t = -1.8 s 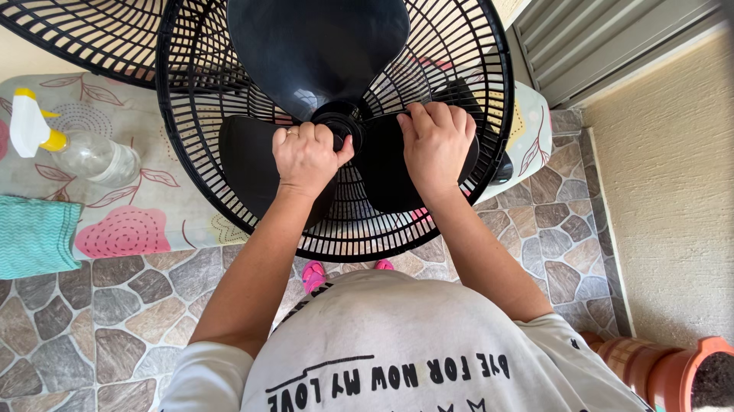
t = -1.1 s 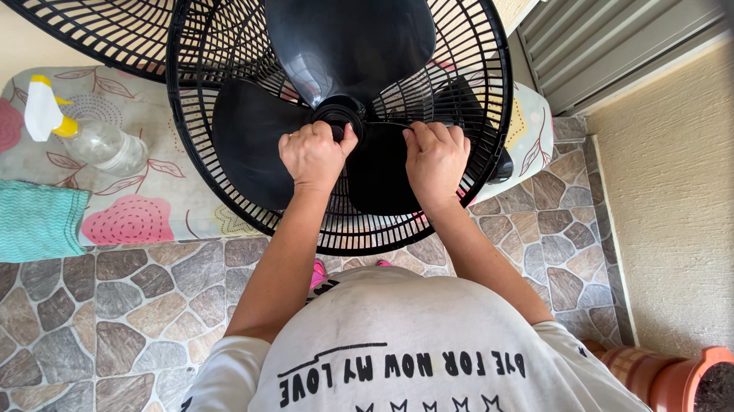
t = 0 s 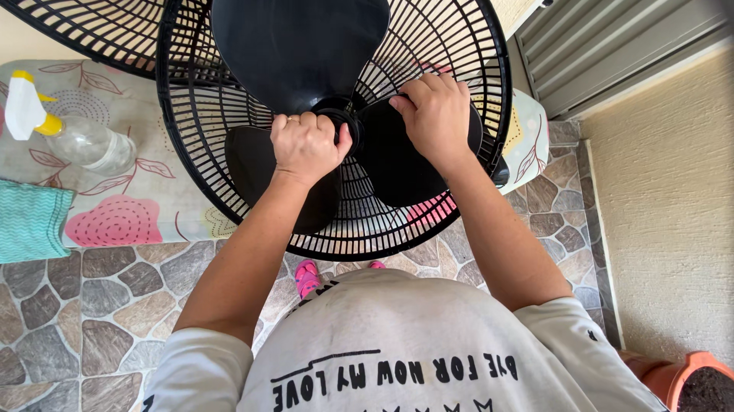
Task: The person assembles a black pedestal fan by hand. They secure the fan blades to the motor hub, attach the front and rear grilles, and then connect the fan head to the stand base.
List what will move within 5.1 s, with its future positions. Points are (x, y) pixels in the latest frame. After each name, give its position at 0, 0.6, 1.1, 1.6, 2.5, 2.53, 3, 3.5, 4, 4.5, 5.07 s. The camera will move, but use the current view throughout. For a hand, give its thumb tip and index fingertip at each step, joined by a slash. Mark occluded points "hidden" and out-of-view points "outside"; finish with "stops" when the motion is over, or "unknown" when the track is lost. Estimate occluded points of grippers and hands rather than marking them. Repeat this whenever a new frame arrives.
black three-blade fan propeller: (335, 124) (335, 121) (318, 116) (316, 107) (323, 102) (323, 102) (328, 100) (325, 103) (325, 99) (328, 103) (322, 96)
round black blade-locking knob: (331, 128) (333, 131) (319, 120) (314, 114) (320, 109) (321, 109) (322, 106) (322, 109) (322, 106) (327, 108) (323, 102)
left hand: (344, 127)/(320, 139) (347, 166)/(312, 133) (337, 157)/(298, 96) (334, 148)/(287, 99) (324, 129)/(293, 105) (329, 133)/(293, 105) (335, 127)/(296, 92) (329, 151)/(299, 91) (303, 142)/(317, 73) (284, 139)/(287, 107) (258, 116)/(277, 102)
right hand: (392, 100)/(404, 95) (352, 141)/(363, 120) (313, 139)/(338, 120) (304, 127)/(333, 125) (302, 120)/(336, 125) (304, 122)/(338, 125) (305, 117)/(341, 118) (310, 128)/(341, 114) (310, 130)/(337, 117) (306, 120)/(344, 118) (314, 120)/(342, 110)

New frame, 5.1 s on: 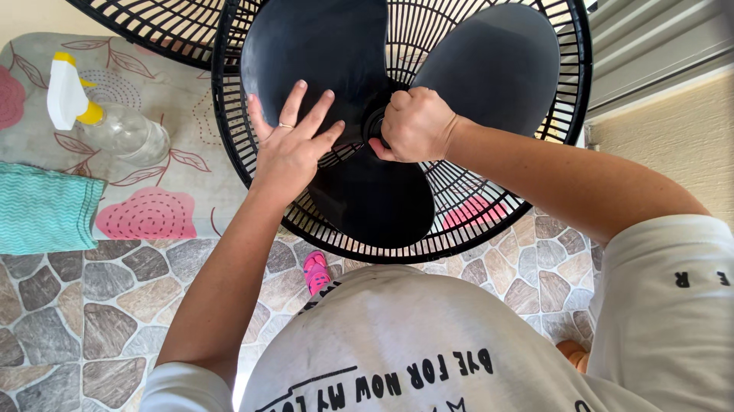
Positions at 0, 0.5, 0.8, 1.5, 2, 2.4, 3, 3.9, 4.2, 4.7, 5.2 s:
black three-blade fan propeller: (385, 119) (388, 122) (396, 127) (398, 121) (397, 126) (400, 125) (409, 124) (402, 124) (402, 122) (397, 128) (380, 89)
round black blade-locking knob: (387, 125) (389, 129) (397, 135) (398, 128) (398, 132) (401, 131) (410, 129) (404, 132) (402, 131) (396, 135) (381, 96)
left hand: (320, 140)/(340, 126) (327, 96)/(338, 70) (364, 141)/(336, 97) (369, 194)/(372, 155) (359, 193)/(372, 156) (345, 185)/(366, 150) (408, 193)/(377, 156) (429, 197)/(370, 140) (419, 198)/(369, 136) (372, 185)/(345, 145) (292, 166)/(273, 142)
right hand: (377, 143)/(406, 133) (381, 147)/(408, 136) (381, 141)/(412, 141) (382, 137)/(409, 130) (387, 148)/(412, 138) (385, 148)/(411, 139) (382, 135)/(416, 128) (390, 133)/(417, 135) (390, 131)/(418, 135) (388, 129)/(416, 135) outside

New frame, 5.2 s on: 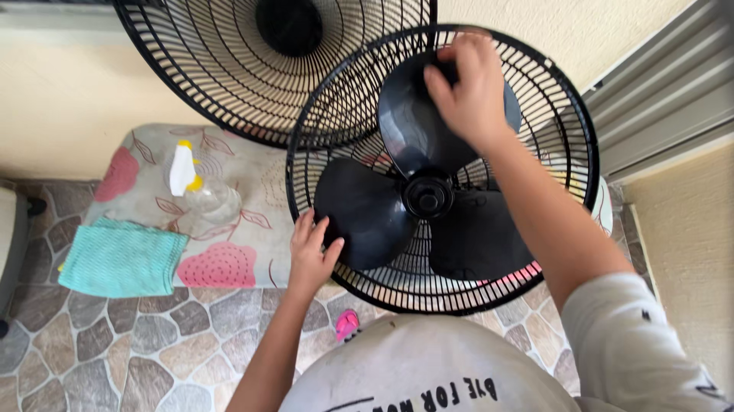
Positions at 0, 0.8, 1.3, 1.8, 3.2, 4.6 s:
black front fan grille with Universal logo: (289, 23) (310, 34) outside outside (337, 193) (335, 231)
left hand: (340, 241)/(326, 220) (336, 241)/(324, 222) (303, 218)/(293, 202) (40, 101)/(137, 79) (176, 158)/(184, 140) (232, 107)/(246, 111)
right hand: (433, 75)/(448, 56) outside unknown

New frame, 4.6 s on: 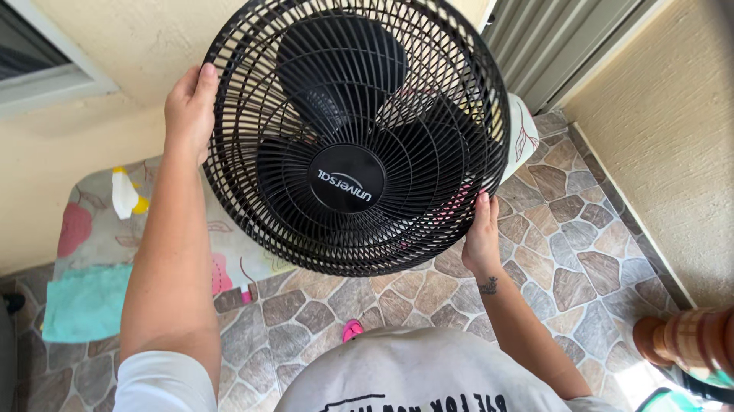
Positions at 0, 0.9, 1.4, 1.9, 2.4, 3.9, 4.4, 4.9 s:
black front fan grille with Universal logo: (346, 180) (336, 196) (330, 223) (346, 236) (361, 262) (377, 128) (375, 113) (429, 162)
left hand: (208, 68)/(223, 74) (198, 89)/(196, 88) (160, 130)/(154, 116) (161, 194)/(151, 160) (222, 199)/(199, 171) (168, 117)/(180, 110) (152, 107)/(158, 93) (215, 170)/(227, 153)
right hand: (486, 195)/(476, 186) (464, 233)/(497, 201) (497, 187)/(492, 167) (510, 150)/(497, 140) (397, 136)/(387, 99) outside outside outside

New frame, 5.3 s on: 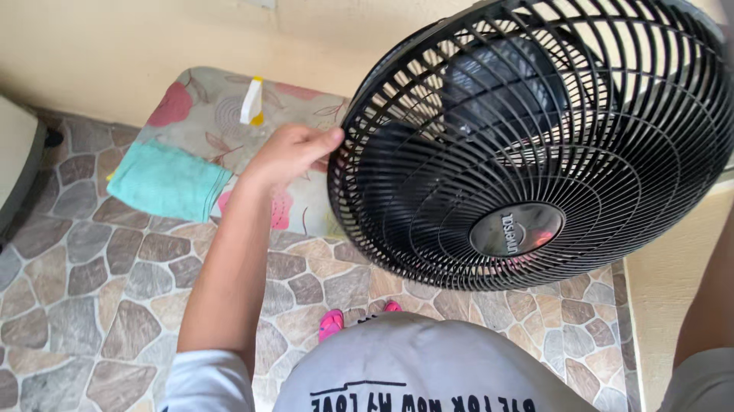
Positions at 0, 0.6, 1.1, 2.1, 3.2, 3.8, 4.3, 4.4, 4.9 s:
black front fan grille with Universal logo: (516, 230) (485, 216) (480, 194) (610, 259) (518, 216) (543, 194) (549, 198) (543, 193) (506, 171)
left hand: (336, 135)/(338, 151) (370, 49)/(376, 63) (328, 52)/(330, 58) (526, 299)/(543, 232) (333, 210)/(338, 188) (355, 176)/(358, 135) (371, 183)/(382, 132) (367, 178)/(377, 131) (338, 175)/(344, 119)
right hand: (665, 32)/(626, 39) (616, 33)/(592, 51) (644, 200)/(617, 197) (636, 248)/(605, 212) (670, 279)/(635, 243) (708, 258)/(673, 226) (727, 255)/(708, 220) (713, 253)/(705, 215) (655, 235)/(653, 205)

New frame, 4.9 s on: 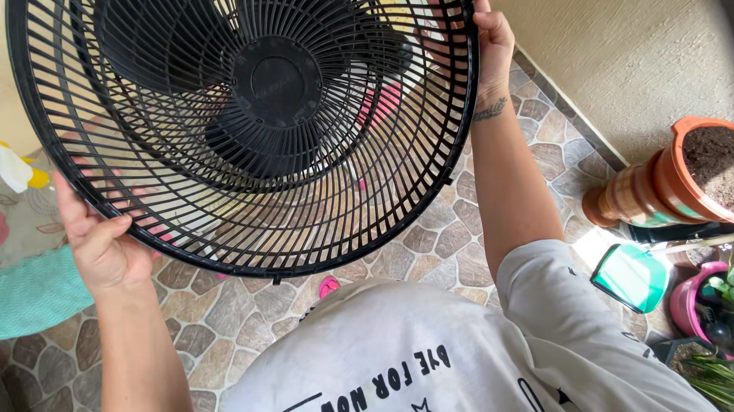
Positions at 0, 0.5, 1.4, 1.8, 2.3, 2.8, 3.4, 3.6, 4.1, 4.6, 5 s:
black front fan grille with Universal logo: (275, 82) (263, 92) (248, 88) (261, 58) (177, 31) (226, 81) (204, 19) (221, 57) (220, 99) (237, 108) (241, 114)
left hand: (128, 224)/(76, 170) (127, 239)/(63, 187) (127, 223)/(68, 173) (115, 179)/(53, 126) (351, 127)/(295, 47) (190, 90)/(170, 52) outside outside (15, 188)/(45, 174) (62, 194)/(75, 186) (57, 189)/(69, 180)
right hand: (478, 16)/outside (470, 24)/outside (446, 20)/outside (484, 15)/outside (422, 98)/(422, 32) (266, 228)/(288, 75) outside outside (396, 33)/(377, 22) (405, 49)/(390, 38) (403, 55)/(394, 42)

